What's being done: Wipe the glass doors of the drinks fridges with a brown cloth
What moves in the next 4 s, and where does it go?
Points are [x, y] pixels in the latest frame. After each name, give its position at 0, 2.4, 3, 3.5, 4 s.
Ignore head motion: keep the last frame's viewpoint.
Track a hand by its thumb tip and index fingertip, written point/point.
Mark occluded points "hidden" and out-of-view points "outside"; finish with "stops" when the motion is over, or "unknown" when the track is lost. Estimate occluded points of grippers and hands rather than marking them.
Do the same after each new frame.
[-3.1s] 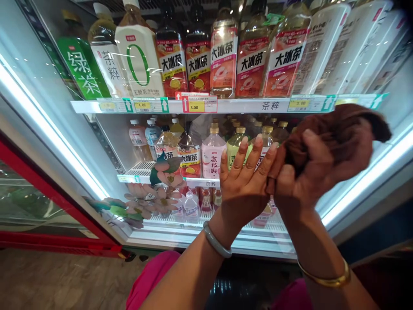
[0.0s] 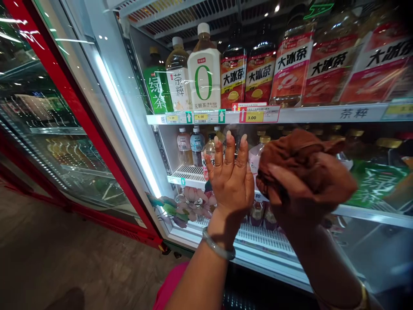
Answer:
brown cloth: [300, 164] hidden outside [346, 170] outside
left hand: [245, 168]/[244, 140] [282, 175]/[294, 144] [286, 174]/[295, 143] [286, 175]/[292, 142] [300, 181]/[302, 147]

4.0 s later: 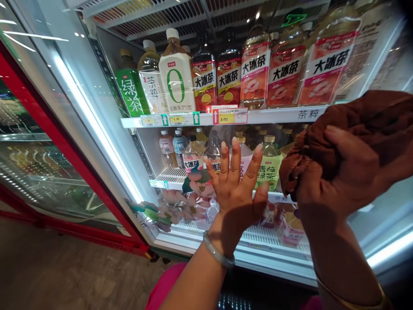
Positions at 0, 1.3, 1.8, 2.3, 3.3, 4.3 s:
brown cloth: [345, 138] hidden [326, 164] [313, 152] [318, 155] [339, 149]
left hand: [261, 178]/[257, 148] [254, 176]/[261, 150] [252, 175]/[258, 148] [255, 175]/[257, 148] [258, 175]/[252, 146] [253, 178]/[254, 147]

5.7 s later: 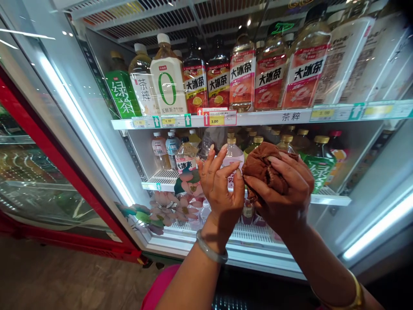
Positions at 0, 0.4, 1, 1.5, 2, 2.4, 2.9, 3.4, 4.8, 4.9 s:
brown cloth: [267, 169] [314, 147] [278, 173] [307, 146] [295, 164] [312, 146] [271, 175] [293, 151] [231, 174] [235, 168]
left hand: [236, 172]/[238, 165] [237, 171]/[240, 167] [238, 176]/[230, 148] [238, 178]/[233, 149] [238, 177]/[235, 148] [241, 176]/[239, 148] [239, 174]/[238, 145] [240, 176]/[239, 148] [203, 197]/[196, 164] [201, 198]/[194, 165]
right hand: [249, 182]/[249, 179] [280, 165]/[289, 153] [260, 185]/[263, 185] [277, 162]/[286, 150] [269, 177]/[273, 172] [276, 159]/[288, 146] [257, 188]/[259, 188] [263, 164]/[272, 152] [217, 189]/[215, 187] [219, 181]/[216, 176]

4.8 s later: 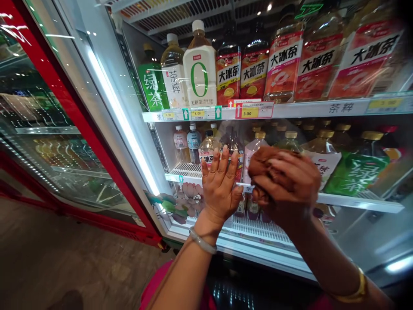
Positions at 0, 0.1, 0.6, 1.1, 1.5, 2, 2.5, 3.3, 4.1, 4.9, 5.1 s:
brown cloth: [271, 168] [278, 161] [240, 172] [261, 160] [239, 169] [283, 159] [256, 160] [272, 154] [286, 153] [260, 170] [282, 154]
left hand: [240, 189]/[235, 156] [238, 190]/[232, 156] [229, 191]/[219, 157] [223, 183]/[223, 157] [222, 186]/[216, 157] [224, 184]/[222, 156] stops
right hand: [254, 182]/[253, 180] [256, 175]/[256, 169] [230, 190]/[228, 190] [243, 175]/[242, 168] [224, 184]/[223, 178] [256, 176]/[264, 164] [237, 175]/[237, 165] [249, 170]/[254, 159] [264, 170]/[273, 151] [246, 183]/[247, 178] [258, 171]/[266, 160]

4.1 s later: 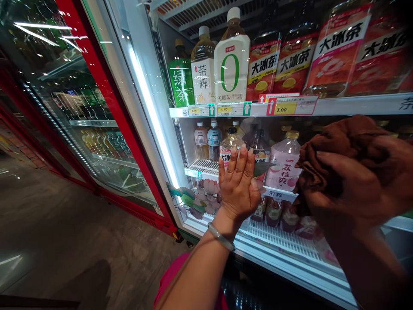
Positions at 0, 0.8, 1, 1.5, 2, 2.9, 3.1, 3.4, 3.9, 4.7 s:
brown cloth: [339, 155] [298, 172] [332, 156] [277, 169] [337, 155] [305, 163] [317, 161] [282, 172] [324, 162] [335, 163]
right hand: [302, 172]/[323, 151] [276, 185]/[281, 180] [293, 174]/[309, 161] [260, 184]/[262, 180] [297, 172]/[313, 158] [280, 181]/[285, 174] [282, 175]/[292, 168] [261, 185]/[266, 179] [289, 179]/[296, 173] [298, 185]/[308, 171]

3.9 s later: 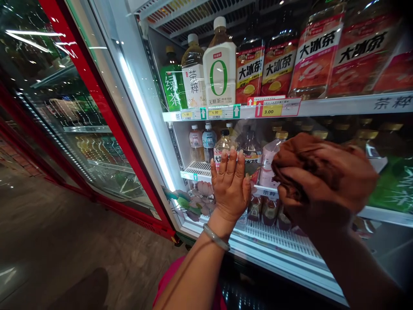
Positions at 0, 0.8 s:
brown cloth: [307, 162] [316, 163]
right hand: [277, 179]/[281, 173] [285, 184]/[292, 171]

